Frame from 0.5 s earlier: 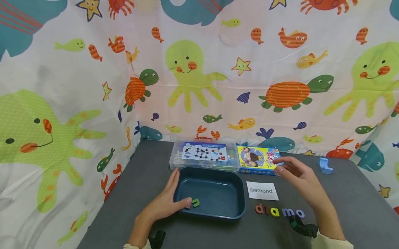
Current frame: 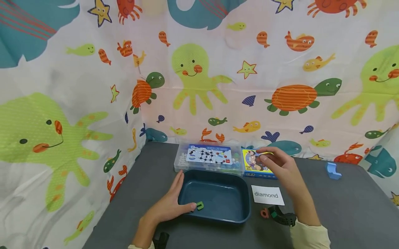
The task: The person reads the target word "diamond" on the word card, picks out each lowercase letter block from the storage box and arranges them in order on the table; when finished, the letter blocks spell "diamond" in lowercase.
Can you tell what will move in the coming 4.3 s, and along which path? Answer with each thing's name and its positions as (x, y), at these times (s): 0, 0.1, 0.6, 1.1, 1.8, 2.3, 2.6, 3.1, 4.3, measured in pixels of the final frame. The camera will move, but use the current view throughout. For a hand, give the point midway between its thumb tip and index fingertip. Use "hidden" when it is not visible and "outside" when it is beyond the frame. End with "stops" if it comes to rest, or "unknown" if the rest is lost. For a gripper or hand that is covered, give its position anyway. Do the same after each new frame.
right hand: (260, 154) (255, 152) (232, 145) (217, 154) (204, 172) (199, 186) (199, 195) (199, 203) (200, 202)

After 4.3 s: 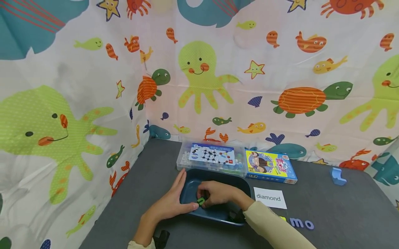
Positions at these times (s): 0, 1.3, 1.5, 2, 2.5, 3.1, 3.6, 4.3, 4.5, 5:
green letter n block: (201, 201) (226, 178) (233, 177) (250, 177) (265, 180) (282, 184) (298, 190) (320, 203) (324, 209) (322, 221)
right hand: (202, 202) (225, 176) (232, 176) (249, 175) (266, 177) (284, 179) (298, 185) (321, 197) (325, 203) (322, 216)

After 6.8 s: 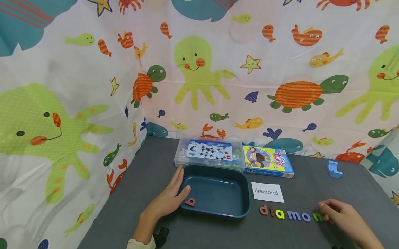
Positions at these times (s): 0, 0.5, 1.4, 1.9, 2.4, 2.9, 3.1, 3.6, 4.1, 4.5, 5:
right hand: (316, 203) (306, 176) (244, 142) (221, 146) (203, 160) (197, 179) (194, 189) (190, 198) (191, 203) (191, 204) (193, 198)

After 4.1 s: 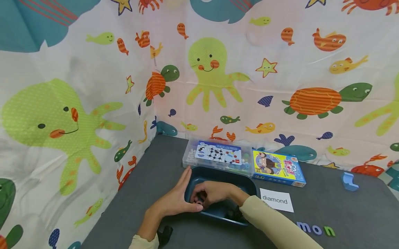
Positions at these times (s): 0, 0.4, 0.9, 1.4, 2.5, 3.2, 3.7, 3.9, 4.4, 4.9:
red letter d block: (198, 201) (199, 202) (200, 199) (210, 185) (228, 178) (232, 180) (245, 179) (253, 181) (271, 184) (292, 188)
right hand: (198, 205) (198, 205) (200, 200) (208, 185) (227, 178) (233, 180) (245, 179) (253, 181) (270, 184) (290, 186)

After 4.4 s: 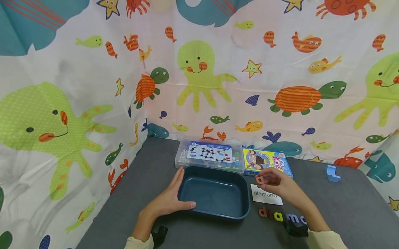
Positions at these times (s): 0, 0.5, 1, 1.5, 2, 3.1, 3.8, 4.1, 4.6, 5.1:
red letter d block: (260, 179) (280, 182) (305, 188) (321, 197) (330, 213) (328, 218) stops
right hand: (259, 179) (278, 180) (301, 185) (318, 193) (326, 211) (326, 213) stops

